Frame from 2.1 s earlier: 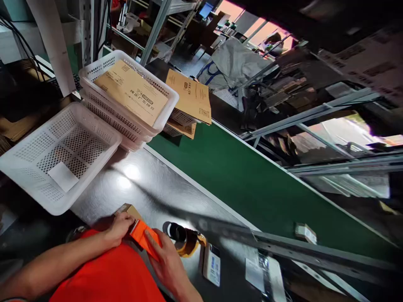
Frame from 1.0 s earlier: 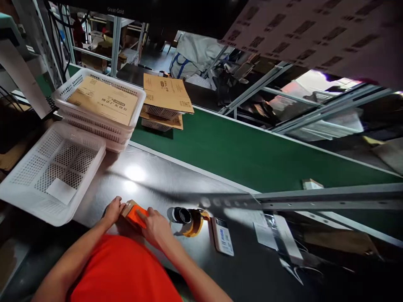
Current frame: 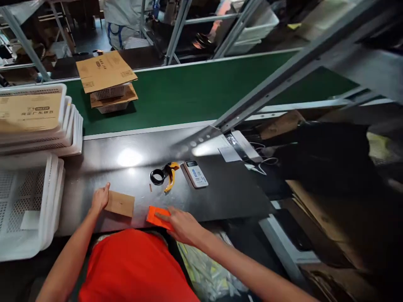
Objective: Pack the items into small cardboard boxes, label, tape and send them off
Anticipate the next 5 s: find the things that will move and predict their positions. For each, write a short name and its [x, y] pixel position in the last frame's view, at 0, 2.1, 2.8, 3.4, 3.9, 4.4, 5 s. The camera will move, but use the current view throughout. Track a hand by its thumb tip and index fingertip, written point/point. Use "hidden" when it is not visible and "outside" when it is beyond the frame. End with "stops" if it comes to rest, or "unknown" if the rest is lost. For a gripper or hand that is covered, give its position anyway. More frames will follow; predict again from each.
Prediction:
orange tape dispenser: [159, 218] hidden hidden [225, 204] stops
small cardboard box: [120, 204] [119, 204] [116, 201] [110, 209] stops
white shipping label: [30, 220] [30, 220] [43, 198] [109, 218] [112, 219] [113, 215] [117, 222]
left hand: [108, 183]/[109, 196] [88, 201]/[77, 185] [51, 198]/[51, 197] [98, 197]/[102, 191] [108, 201]/[111, 198] [112, 204]/[115, 203] [110, 206]/[115, 208]
right hand: [170, 227]/[156, 213] [122, 193]/[119, 183] [105, 199]/[108, 193] [105, 199]/[106, 194] [110, 202]/[105, 200] [112, 205]/[108, 203] [115, 204]/[113, 205]

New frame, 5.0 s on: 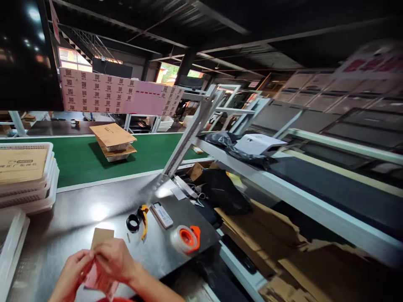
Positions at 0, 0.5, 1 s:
white shipping label: [101, 278] [86, 284] [98, 246]
left hand: [95, 253]/[96, 262] [84, 269]/[78, 278] outside
right hand: [96, 256]/[94, 259] [103, 287]/[97, 294] [107, 232]/[110, 229]

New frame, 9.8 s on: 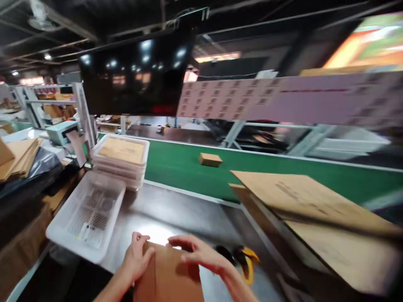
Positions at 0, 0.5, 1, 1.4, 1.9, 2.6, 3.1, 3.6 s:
orange tape dispenser: hidden outside outside outside outside [179, 271] [180, 274] [177, 276]
small cardboard box: [167, 275] [190, 279] [168, 277] [163, 252] [163, 262] [156, 264] [155, 267] [150, 260]
left hand: [153, 247]/[153, 238] [181, 246]/[177, 234] [158, 236]/[151, 227] [155, 244]/[157, 237] [155, 264]/[158, 256] [154, 267]/[158, 251] [155, 246]/[163, 261] [158, 248]/[160, 264]
right hand: [177, 262]/[165, 247] [220, 263]/[208, 258] [182, 246]/[175, 240] [173, 249]/[165, 241] unknown

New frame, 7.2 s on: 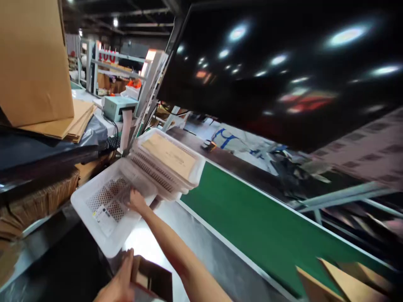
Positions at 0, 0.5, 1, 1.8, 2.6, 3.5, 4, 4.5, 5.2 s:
small cardboard box: [151, 279] [154, 281] [167, 288] [170, 284] [165, 299] [153, 290] [149, 290] [145, 290] [145, 291]
round translucent item: [128, 197] [164, 261] hidden hidden hidden hidden hidden hidden hidden
left hand: [139, 286]/[134, 250] [145, 253]/[143, 248] [154, 257]/[154, 254] outside [147, 287]/[158, 281] [150, 277]/[150, 277] unknown
right hand: [126, 200]/[128, 192] [167, 268]/[161, 253] [165, 287]/[165, 277] [163, 300]/[160, 291] outside outside outside outside outside

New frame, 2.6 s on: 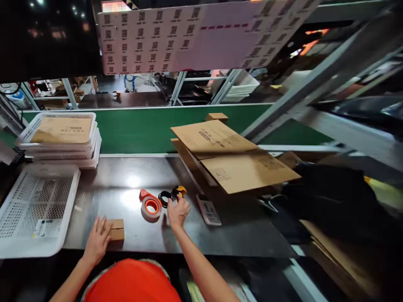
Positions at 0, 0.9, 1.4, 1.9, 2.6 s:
orange tape dispenser: [150, 206] [122, 232] [122, 235] [121, 234] [118, 235]
small cardboard box: [115, 230] [102, 236] [105, 237] stops
left hand: [107, 235]/[112, 224] [98, 231]/[101, 229] unknown
right hand: [164, 200]/[163, 195] [132, 237]/[118, 230] [128, 242]/[116, 233] [124, 242]/[117, 231] [121, 243]/[118, 234]

